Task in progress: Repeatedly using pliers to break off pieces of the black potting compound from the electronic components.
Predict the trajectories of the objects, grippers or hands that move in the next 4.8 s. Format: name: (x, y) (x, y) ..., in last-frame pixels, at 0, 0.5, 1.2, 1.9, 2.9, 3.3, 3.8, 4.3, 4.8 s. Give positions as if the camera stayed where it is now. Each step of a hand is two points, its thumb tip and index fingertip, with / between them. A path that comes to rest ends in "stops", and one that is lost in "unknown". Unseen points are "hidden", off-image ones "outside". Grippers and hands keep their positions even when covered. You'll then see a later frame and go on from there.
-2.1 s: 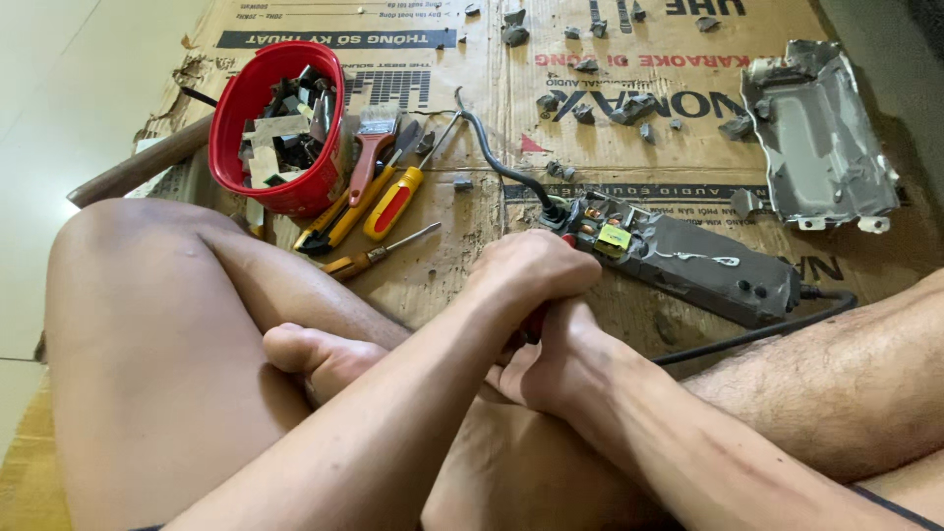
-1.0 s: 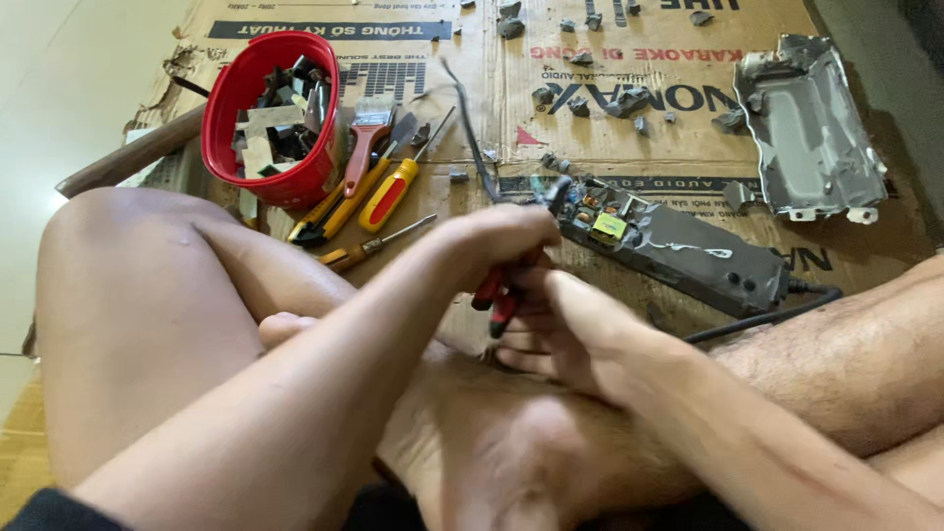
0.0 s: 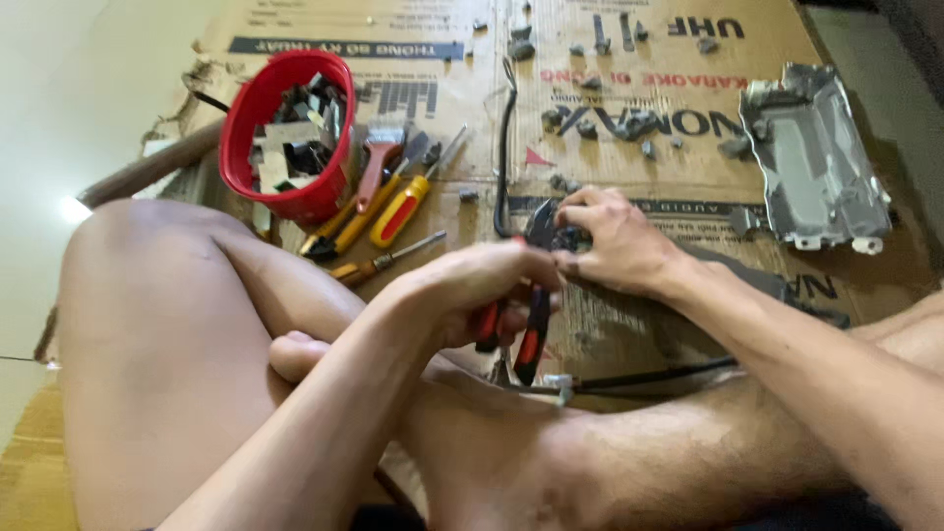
red and black pliers: (528, 286) (491, 251) (521, 281) (549, 310) (545, 325) (540, 338) (570, 244) (473, 245) (492, 248)
short black cable: (503, 159) (587, 152) (513, 187) (495, 176) (495, 176) (495, 176) (495, 176) (490, 163) (535, 174)
potted circuit board: (679, 268) (655, 284) (653, 297) (691, 287) (691, 287) (691, 287) (691, 287) (673, 278) (691, 280)
left hand: (555, 284)/(557, 287) (467, 275)/(463, 279) (536, 283)/(524, 296) (574, 273)/(579, 289) (617, 277)/(582, 275) (605, 290)/(568, 286) (604, 266)/(575, 262) (494, 257)/(487, 263) (540, 224)/(547, 241)
right hand: (563, 258)/(555, 234) (561, 222)/(572, 219) (551, 219)/(543, 233) (602, 246)/(590, 249) (521, 298)/(518, 309) (515, 313)/(517, 322) (522, 305)/(523, 303) (530, 251)/(534, 230) (530, 276)/(534, 268)

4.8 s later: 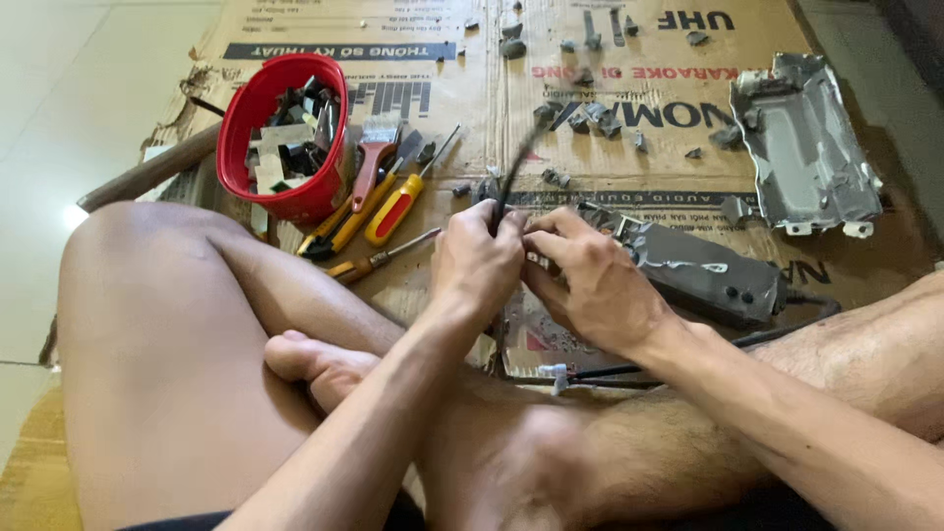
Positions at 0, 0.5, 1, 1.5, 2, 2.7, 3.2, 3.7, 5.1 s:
short black cable: (516, 165) (560, 158) (548, 199) (551, 194) (664, 54) (867, 71) (831, 82) stops
potted circuit board: (676, 267) (663, 265) (663, 265) (663, 265) (663, 265) (663, 265) (663, 265) (655, 274) (643, 260)
left hand: (524, 215)/(532, 232) (484, 229)/(492, 230) (489, 221)/(497, 229) (480, 232)/(478, 234) (466, 228)/(464, 239) (496, 261)/(484, 270) (496, 242)/(487, 256) (486, 275)/(448, 233) (401, 265)/(387, 257)
right hand: (516, 267)/(521, 259) (596, 192)/(595, 145) (595, 212)/(597, 219) (607, 192)/(604, 177) (726, 146)/(720, 141) (915, 140)/(921, 145) (822, 128)/(806, 137) (597, 303)/(606, 230) (545, 270)/(575, 222)

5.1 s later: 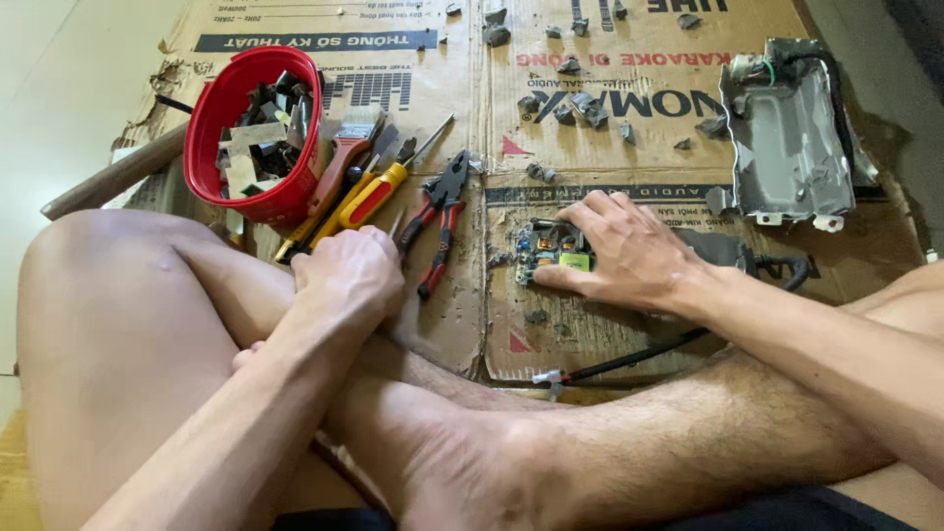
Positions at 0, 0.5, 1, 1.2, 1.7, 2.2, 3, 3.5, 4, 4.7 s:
small orange-handled screwdriver: (369, 254) (456, 242) (482, 272) (491, 266) (497, 261) (517, 263) (541, 264) hidden hidden hidden
left hand: (383, 269)/(369, 259) (457, 245)/(453, 260) (494, 262)/(496, 270) (493, 259)/(507, 262) (504, 255)/(520, 264) (561, 249)/(552, 255) (589, 288)/(569, 269) (515, 270)/(514, 284) (510, 264)/(508, 276) (512, 285)/(513, 285)
right hand: (529, 272)/(562, 219) (525, 239)/(562, 226) (541, 289)/(570, 218) (548, 286)/(572, 221) (541, 287)/(572, 222) (567, 264)/(572, 228) (575, 266)/(586, 222) (565, 276)/(587, 226) stops

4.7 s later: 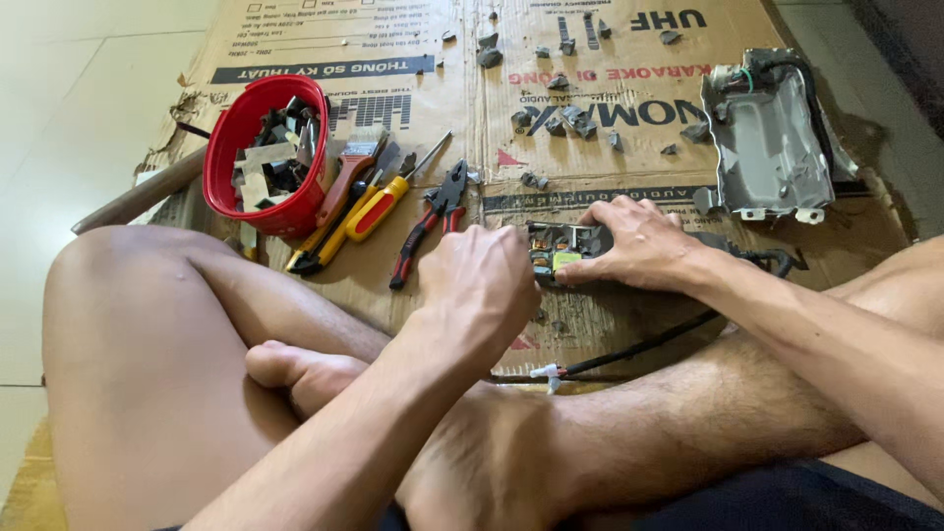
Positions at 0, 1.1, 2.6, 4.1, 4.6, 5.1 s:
small orange-handled screwdriver: hidden hidden hidden (496, 289) (496, 278) (516, 270)
left hand: (509, 278)/(510, 281) (518, 254)/(520, 268) (550, 280)/(534, 292) (486, 309)/(488, 322) (487, 303)/(484, 306) (514, 274)/(525, 294)
right hand: (555, 273)/(582, 226) (551, 275)/(579, 228) (560, 271)/(582, 228) (529, 277)/(561, 234) stops

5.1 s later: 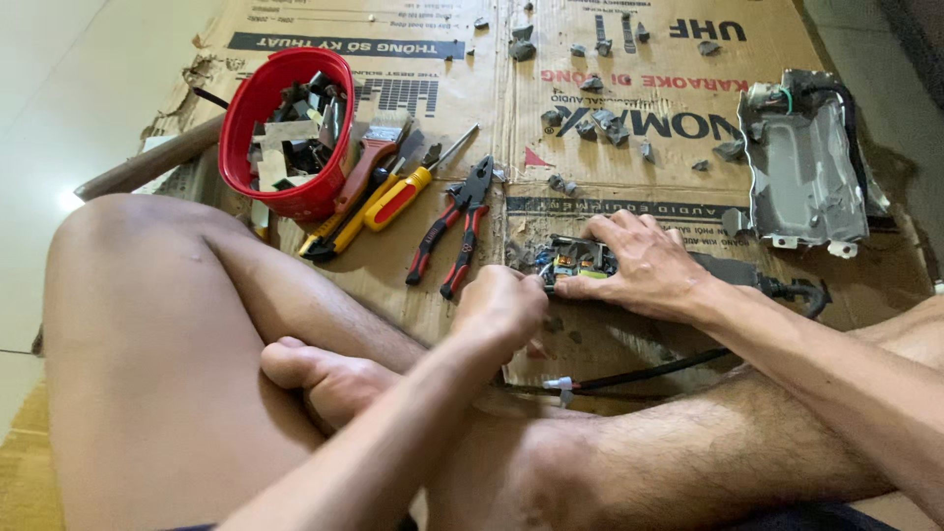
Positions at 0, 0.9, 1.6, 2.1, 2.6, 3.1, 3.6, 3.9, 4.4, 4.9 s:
small orange-handled screwdriver: (537, 279) hidden (534, 286) (545, 280) (537, 269) (528, 258) hidden hidden hidden (539, 291)
left hand: (535, 283)/(543, 304) (544, 239)/(524, 254) (540, 291)/(526, 301) (544, 266)/(551, 285) (519, 275)/(526, 300) (521, 262)/(533, 264) (564, 282)/(577, 288) (579, 298)/(549, 277) (590, 280)/(572, 311) (549, 316)/(539, 277)
right hand: (551, 287)/(583, 242) (559, 289)/(583, 245) (553, 286)/(580, 246) (562, 278)/(588, 236) (556, 295)/(580, 247) (553, 292)/(582, 246) (586, 283)/(586, 256) (574, 288)/(584, 251) stops

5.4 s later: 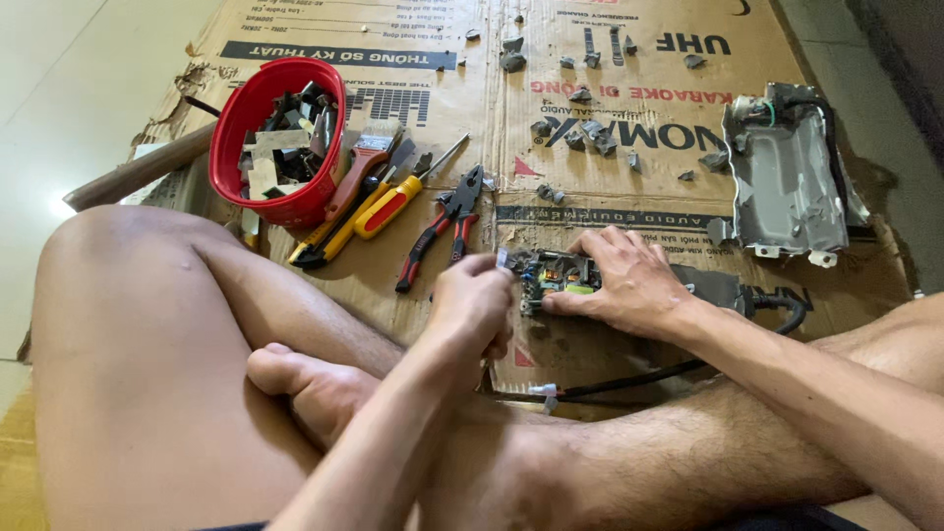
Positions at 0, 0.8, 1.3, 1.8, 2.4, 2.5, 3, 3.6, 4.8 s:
small orange-handled screwdriver: (500, 267) (506, 264) (524, 278) (504, 270) (506, 271) (506, 272) (519, 281) (532, 290) hidden
left hand: (504, 280)/(503, 268) (506, 271)/(509, 287) (512, 301)/(506, 289) (509, 271)/(516, 265) (505, 271)/(529, 274) (504, 269)/(527, 275) (512, 272)/(526, 274) (527, 289)/(532, 293) (521, 270)/(536, 273)
right hand: (542, 301)/(570, 256) (536, 310)/(572, 254) (554, 302)/(572, 255) (539, 320)/(569, 264) (534, 323)/(567, 262) (536, 321)/(567, 263) (541, 325)/(567, 264) (554, 304)/(572, 259) (538, 309)/(569, 255)

